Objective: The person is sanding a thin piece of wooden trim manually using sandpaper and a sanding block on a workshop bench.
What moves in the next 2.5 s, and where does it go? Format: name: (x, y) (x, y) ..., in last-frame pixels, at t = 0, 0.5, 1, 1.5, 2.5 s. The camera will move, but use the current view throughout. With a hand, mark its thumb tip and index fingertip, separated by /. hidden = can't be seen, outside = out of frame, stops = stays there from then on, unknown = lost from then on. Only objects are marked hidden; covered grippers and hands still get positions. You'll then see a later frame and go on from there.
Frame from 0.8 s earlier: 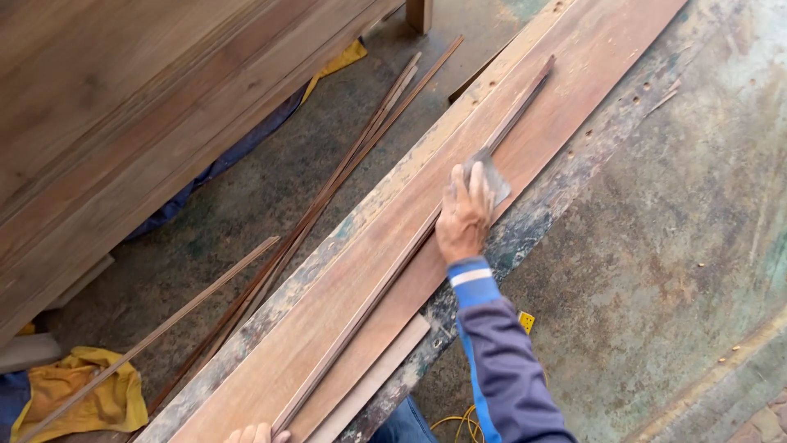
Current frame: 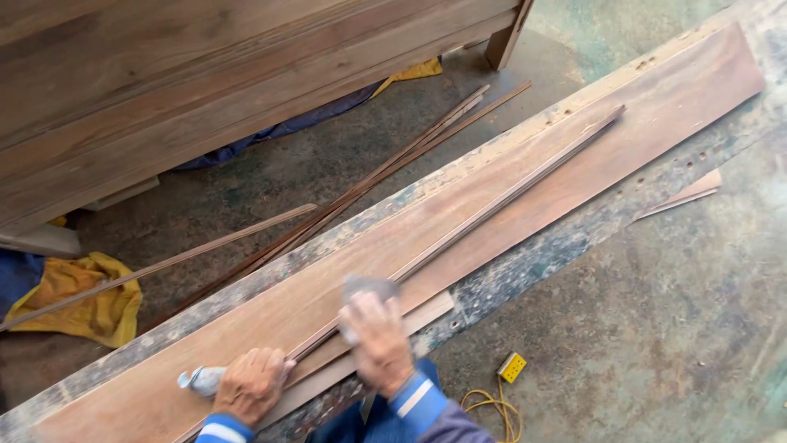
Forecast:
grey sandpaper sanding block: (369, 302) (374, 270) (350, 300) (237, 371) (274, 344)
long thin wooden trim strip: (344, 322) (300, 343) (190, 417) outside (155, 442)
small crumpled grey-white wrapped bottle: (204, 381) (208, 371) outside outside outside
left hand: (290, 366)/(278, 362) (308, 355)/(285, 347) (98, 429)/outside outside outside
right hand: (363, 335)/(345, 310) (375, 313)/(350, 285) (378, 334)/(333, 330) (283, 382)/(219, 401) (320, 364)/(261, 372)

